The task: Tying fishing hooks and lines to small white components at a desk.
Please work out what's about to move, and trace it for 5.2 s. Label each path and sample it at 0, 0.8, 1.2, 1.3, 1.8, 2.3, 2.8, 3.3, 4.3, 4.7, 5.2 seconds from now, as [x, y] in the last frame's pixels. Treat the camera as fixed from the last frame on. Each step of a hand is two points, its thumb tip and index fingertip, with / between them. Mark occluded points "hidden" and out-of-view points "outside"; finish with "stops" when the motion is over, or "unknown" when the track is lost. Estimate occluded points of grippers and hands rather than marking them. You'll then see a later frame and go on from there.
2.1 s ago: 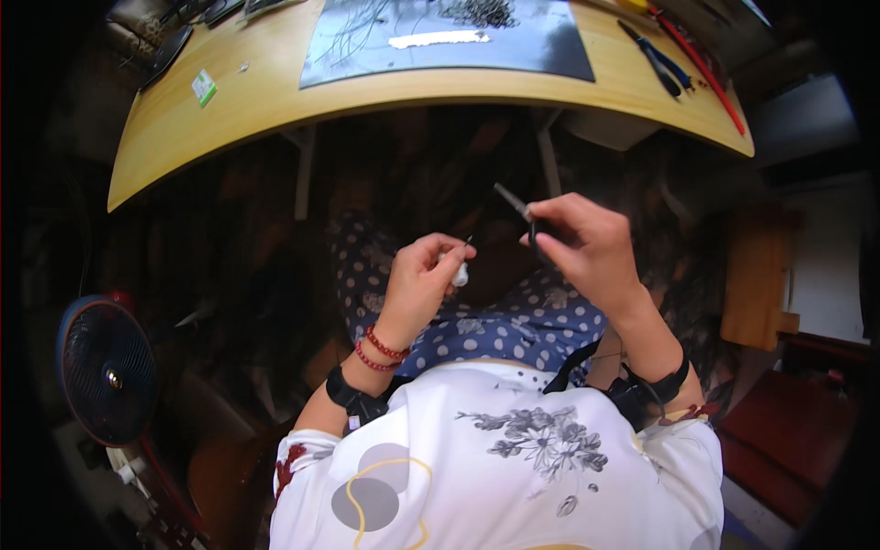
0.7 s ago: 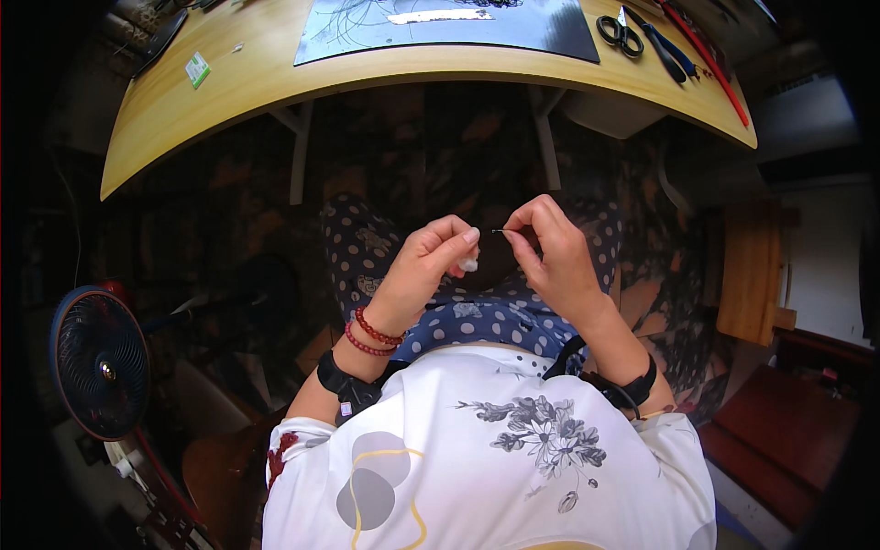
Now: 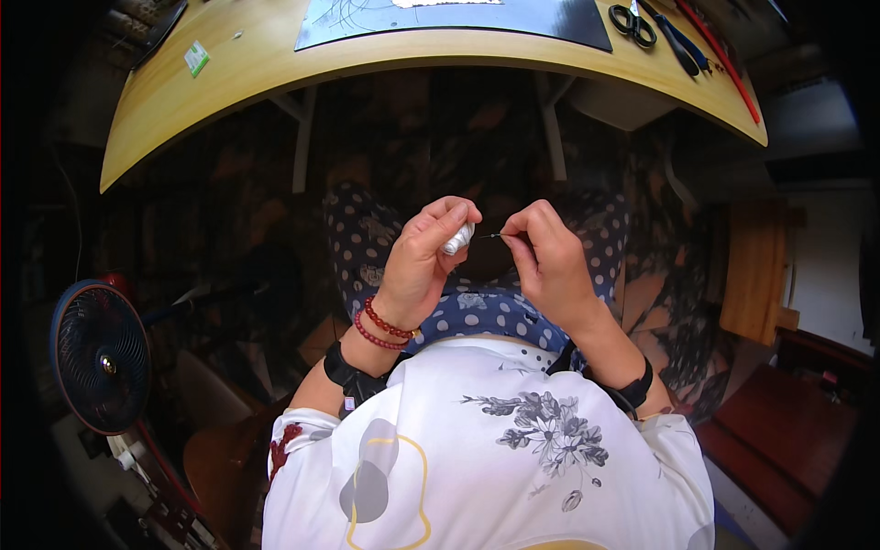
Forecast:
black-handled scissors: [634, 21] [634, 21] [634, 21] [634, 21] [634, 21] [634, 21] [634, 21] [634, 21] [634, 21] [634, 20] [557, 92]
small metal fishing hook: [496, 235] [522, 227] [541, 212] [546, 207] [570, 150] outside hidden hidden hidden hidden hidden
thin dark green fishing line: [483, 238] [493, 221] [449, 216] [447, 212] [455, 144] [470, 29] outside outside [444, 50] [448, 58] [460, 51]
left hand: [460, 206]/[475, 216] [426, 208]/[443, 205] [342, 201]/[329, 188] [338, 203]/[325, 189] [283, 137]/[327, 117] [393, 93]/[463, 112] [345, 66]/[346, 62] [403, 58]/[408, 23] [435, 117]/[436, 108] [444, 137]/[441, 132] [459, 149]/[461, 142]
right hand: [511, 239]/[515, 232] [541, 226]/[546, 225] [557, 214]/[561, 213] [565, 209]/[569, 207] [592, 153]/[592, 147] outside outside outside outside [642, 29]/[645, 15] [565, 104]/[549, 81]

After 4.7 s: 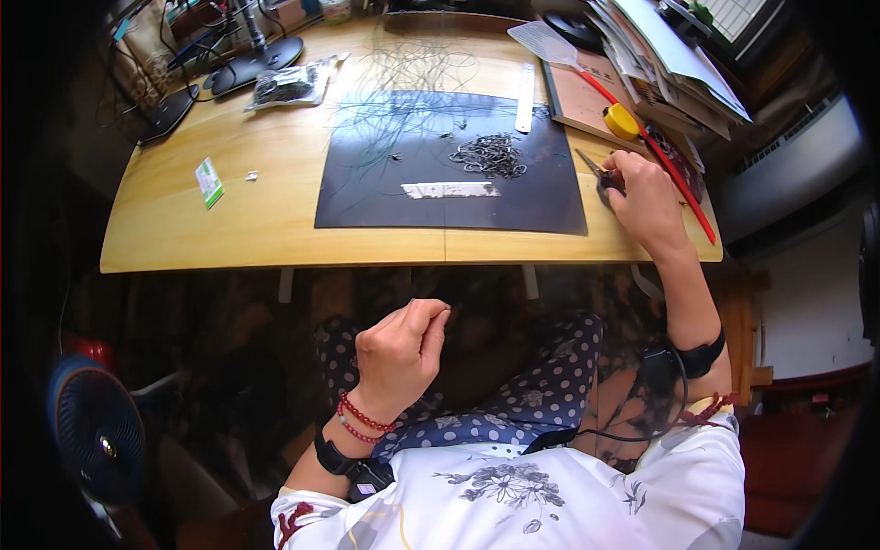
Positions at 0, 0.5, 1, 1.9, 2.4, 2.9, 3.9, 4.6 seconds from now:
black-handled scissors: [604, 177] [535, 289] [510, 282] [602, 196] [596, 167] stops
thin dark green fishing line: [445, 241] [457, 241] [460, 236] [463, 305] [464, 301] hidden hidden hidden
left hand: [441, 314]/[440, 313] [454, 328]/[457, 324] [456, 329]/[458, 326] [448, 323]/[452, 327] [450, 323]/[452, 321] [468, 341]/[464, 329] [433, 177]/[436, 164] [444, 146]/[437, 138]
right hand: [610, 183]/[613, 169] [541, 302]/[529, 276] [500, 289]/[507, 284] [605, 205]/[603, 189] [500, 311]/[498, 309] [497, 312]/[485, 316] [558, 321]/[557, 323] [557, 336]/[555, 338]

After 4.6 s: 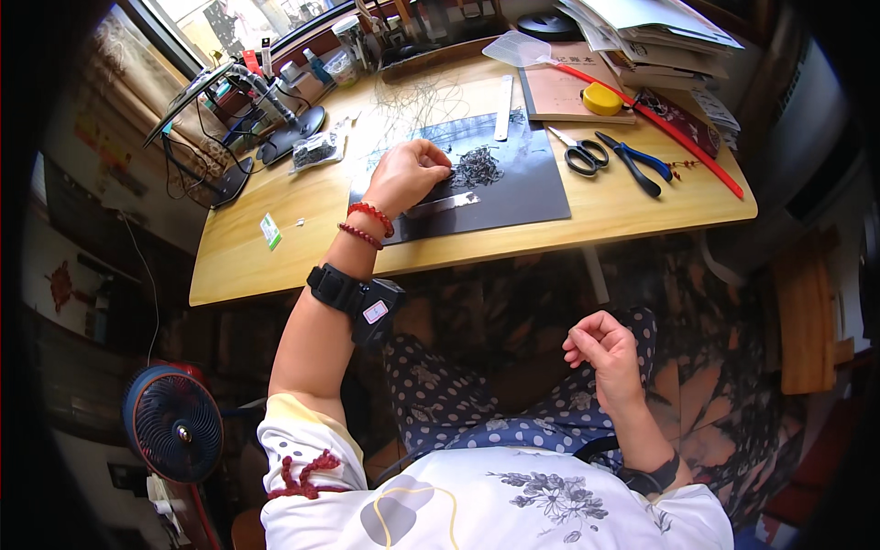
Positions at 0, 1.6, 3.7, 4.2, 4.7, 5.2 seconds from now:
thin dark green fishing line: hidden hidden [487, 385] [493, 378] [491, 361] [492, 365]
left hand: [445, 171]/[441, 166] [489, 362]/[489, 343] [483, 361]/[474, 357] [487, 364]/[475, 361] [500, 399]/[501, 390] [466, 358]/[487, 352]
right hand: [576, 329]/[576, 332] [510, 359]/[513, 355] [505, 362]/[504, 358] [500, 361]/[504, 360] [513, 353]/[516, 354] [509, 367]/[513, 367]

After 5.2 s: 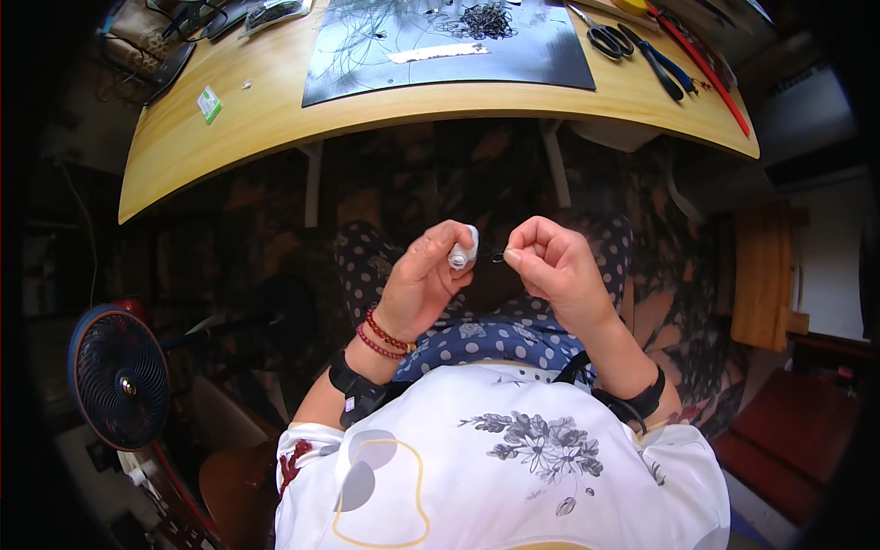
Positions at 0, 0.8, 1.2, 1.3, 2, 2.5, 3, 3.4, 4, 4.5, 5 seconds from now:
left hand: [456, 239]/[479, 235] [461, 251]/[487, 227] [484, 279]/[492, 225] [485, 279]/[492, 225] [468, 257]/[492, 234] [452, 264]/[489, 225] [443, 257]/[478, 231] [455, 251]/[481, 209] [413, 236]/[469, 207] [444, 263]/[494, 235] [438, 244]/[481, 246]
right hand: [508, 253]/[512, 253] [506, 255]/[511, 254] [509, 255]/[517, 251] [509, 254]/[519, 250] [507, 272]/[517, 265] [511, 259]/[522, 258] [511, 269]/[521, 262] [510, 270]/[520, 264] [509, 266]/[518, 263] [512, 263]/[520, 258] [507, 274]/[518, 267]

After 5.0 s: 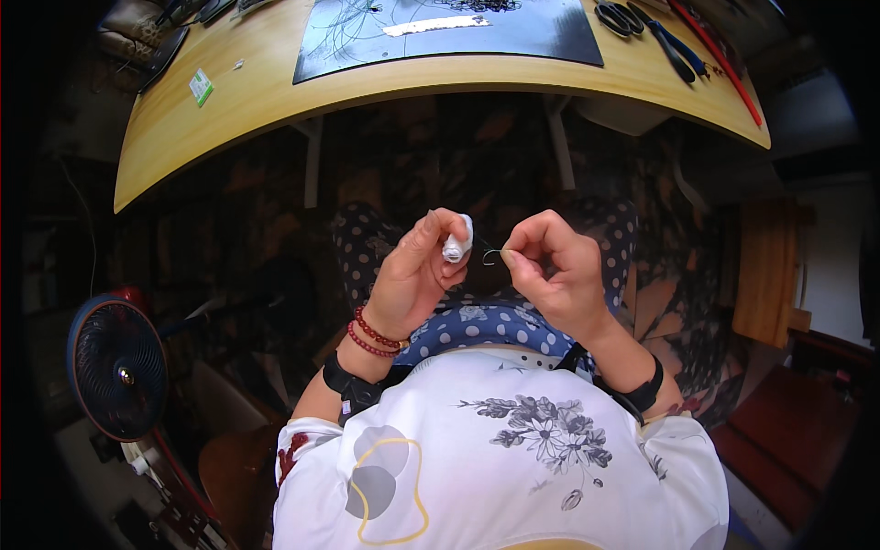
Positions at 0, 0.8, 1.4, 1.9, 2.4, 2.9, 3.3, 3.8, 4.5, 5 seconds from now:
small metal fishing hook: [491, 254] [495, 241] [489, 245] [495, 245] [494, 243] [496, 251] [458, 223] [482, 223] [481, 241] [496, 233]
thin dark green fishing line: [483, 242] [487, 246] [486, 230] [489, 239] [486, 236] [487, 224] [490, 229] [485, 230] [486, 239] hidden
left hand: [433, 224]/[480, 227] [443, 237]/[489, 214] [432, 222]/[477, 201] [456, 229]/[485, 214] [431, 232]/[473, 200] [489, 252]/[487, 194] [447, 225]/[429, 184] [471, 227]/[456, 193] [461, 228]/[466, 205] [491, 240]/[494, 222]
right hand: [506, 257]/[518, 249] [508, 246]/[517, 240] [507, 249]/[514, 243] [510, 248]/[520, 244] [511, 249]/[519, 246] [508, 254]/[517, 249] [543, 234]/[550, 230] [487, 249]/[489, 216] [500, 240]/[507, 236] [502, 235]/[498, 239]

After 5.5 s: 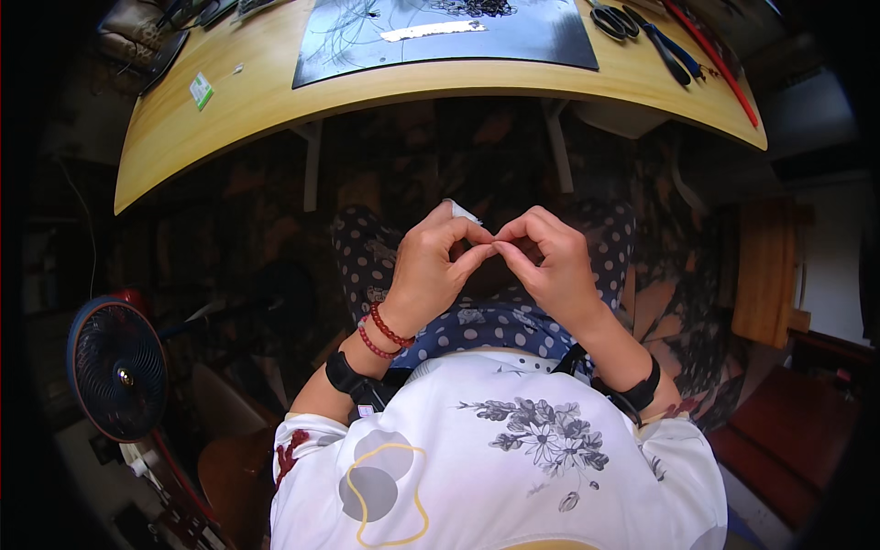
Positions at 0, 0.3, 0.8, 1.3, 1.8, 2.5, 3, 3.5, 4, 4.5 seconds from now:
thin dark green fishing line: hidden hidden hidden [493, 227] [501, 236] [508, 240] [499, 239] [502, 237] [510, 238] [501, 238]
left hand: [488, 247]/[481, 242] [487, 248]/[481, 243] [493, 243]/[492, 242] [453, 211]/[472, 220] [490, 239]/[495, 245] [493, 240]/[499, 247] [465, 226]/[473, 215] [442, 214]/[438, 182] [501, 239]/[502, 239] [489, 238]/[493, 243]
right hand: [502, 246]/[507, 237] [502, 248]/[507, 241] [508, 242]/[514, 237] [514, 235]/[522, 228] [524, 233]/[528, 226] [533, 233]/[537, 233] [534, 235]/[541, 233] [533, 237]/[540, 234] [524, 241]/[529, 233] [520, 243]/[520, 234]

